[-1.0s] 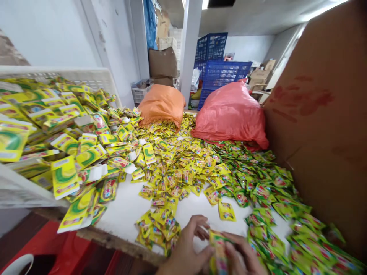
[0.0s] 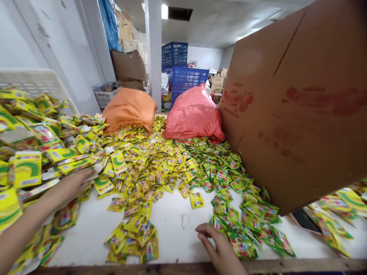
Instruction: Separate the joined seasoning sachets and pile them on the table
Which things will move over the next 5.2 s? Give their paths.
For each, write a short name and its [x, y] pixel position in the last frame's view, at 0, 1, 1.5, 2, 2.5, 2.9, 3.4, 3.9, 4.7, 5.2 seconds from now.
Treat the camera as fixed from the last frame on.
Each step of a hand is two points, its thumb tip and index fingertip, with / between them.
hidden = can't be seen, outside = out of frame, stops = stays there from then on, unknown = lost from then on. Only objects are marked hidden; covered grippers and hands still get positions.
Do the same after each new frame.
yellow-green seasoning carton: hidden [140, 246] [163, 232] [176, 236] [176, 237] [178, 237] [176, 239] [176, 239] stops
yellow seasoning sachet: [197, 200] [197, 200] [198, 202] [237, 213] [241, 210] [237, 211] [224, 208] [214, 207] [198, 208] [183, 217]
left hand: [92, 180]/[96, 172] [154, 259]/[153, 227] [170, 233]/[164, 217] [177, 227]/[173, 217] [177, 228]/[172, 217] [178, 229]/[174, 218] [184, 234]/[180, 225] [182, 235]/[177, 223] [186, 238]/[183, 230] [185, 239]/[183, 232]
right hand: [200, 236]/[197, 233] [151, 253]/[146, 268] [199, 204]/[199, 203] [237, 208]/[242, 221] [244, 206]/[248, 208] [234, 209]/[240, 211] [222, 205]/[228, 207] [216, 214]/[214, 203] [198, 208]/[198, 199] [185, 215]/[183, 214]

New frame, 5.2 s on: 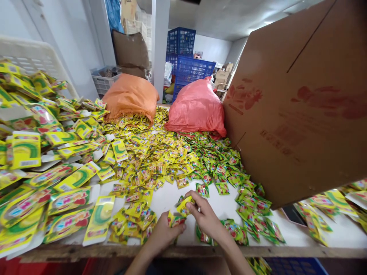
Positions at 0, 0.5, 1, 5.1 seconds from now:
yellow seasoning sachet: [185, 205] [179, 211] [180, 213] hidden
left hand: [185, 225]/[183, 219] [184, 225]/[185, 223] [187, 230]/[189, 224] unknown
right hand: [187, 203]/[185, 202] [183, 211]/[180, 212] [182, 215]/[180, 218] unknown

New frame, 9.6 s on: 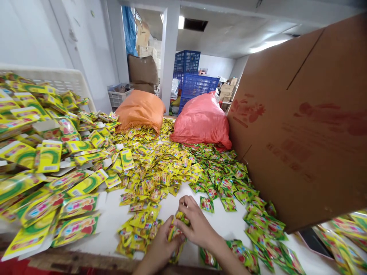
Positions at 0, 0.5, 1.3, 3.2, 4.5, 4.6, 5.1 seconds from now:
yellow-green seasoning carton: [175, 236] [177, 235] [183, 241] hidden hidden hidden hidden
yellow-green seasoning carton: [76, 230] [76, 230] [76, 230] [81, 230] [173, 233] [177, 234] [178, 238]
green and yellow sachet bunch: [207, 205] [207, 205] [207, 205] [207, 205] [206, 208] [206, 209] [185, 215]
left hand: [181, 234]/[177, 216] [182, 234]/[177, 216] [183, 232]/[182, 222] [82, 237]/[94, 211] [183, 231]/[176, 219] [185, 231]/[179, 222] [187, 241]/[185, 238]
right hand: [175, 221]/[179, 218] [182, 219]/[184, 218] [191, 228]/[190, 224] unknown

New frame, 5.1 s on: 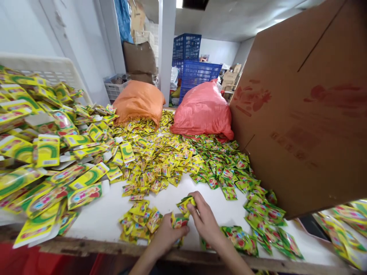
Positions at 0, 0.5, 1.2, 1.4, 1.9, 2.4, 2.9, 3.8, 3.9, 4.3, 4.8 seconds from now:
yellow-green seasoning carton: [85, 196] [85, 196] [85, 196] [85, 196] [85, 196] [85, 196] [85, 196] [85, 196] [85, 196] [85, 196] [97, 192]
green and yellow sachet bunch: [186, 205] [181, 215] hidden hidden hidden hidden hidden hidden hidden hidden hidden
left hand: [188, 228]/[186, 225] [188, 230]/[188, 224] [181, 220]/[176, 206] [180, 218]/[174, 208] [176, 219]/[177, 217] [174, 217]/[175, 212] [176, 214]/[178, 217] [175, 220]/[178, 219] [175, 220]/[178, 219] [166, 214]/[169, 206] [98, 197]/[91, 187]
right hand: [189, 204]/[185, 199] [183, 216]/[177, 215] [188, 217]/[190, 209] [187, 220]/[188, 211] [182, 216]/[179, 217] [182, 216]/[180, 214] [180, 215]/[178, 217] [181, 221]/[178, 219] [181, 222]/[178, 220] unknown

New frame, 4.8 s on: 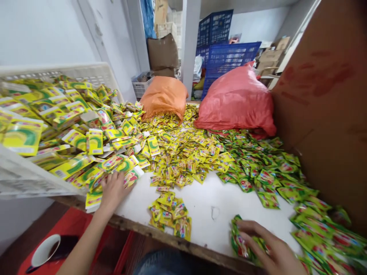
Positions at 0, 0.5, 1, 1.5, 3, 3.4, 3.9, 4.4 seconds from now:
yellow-green seasoning carton: [131, 178] [157, 195] [199, 222] [221, 225] [208, 227] [206, 227] stops
green and yellow sachet bunch: hidden [171, 184] [241, 226] [239, 215] [211, 212] [208, 213] [205, 215] hidden
left hand: [131, 183]/[126, 173] [164, 195]/[162, 188] [207, 220]/[203, 216] [232, 228]/[230, 216] [219, 231]/[218, 224] [217, 230]/[215, 222] [214, 225]/[212, 215] [208, 225]/[202, 206]
right hand: [237, 234]/[232, 225] [171, 183]/[172, 181] [243, 220]/[240, 219] [233, 218]/[233, 212] [208, 217]/[211, 214] [207, 214]/[211, 214] [208, 219]/[205, 217] [216, 223]/[215, 215]

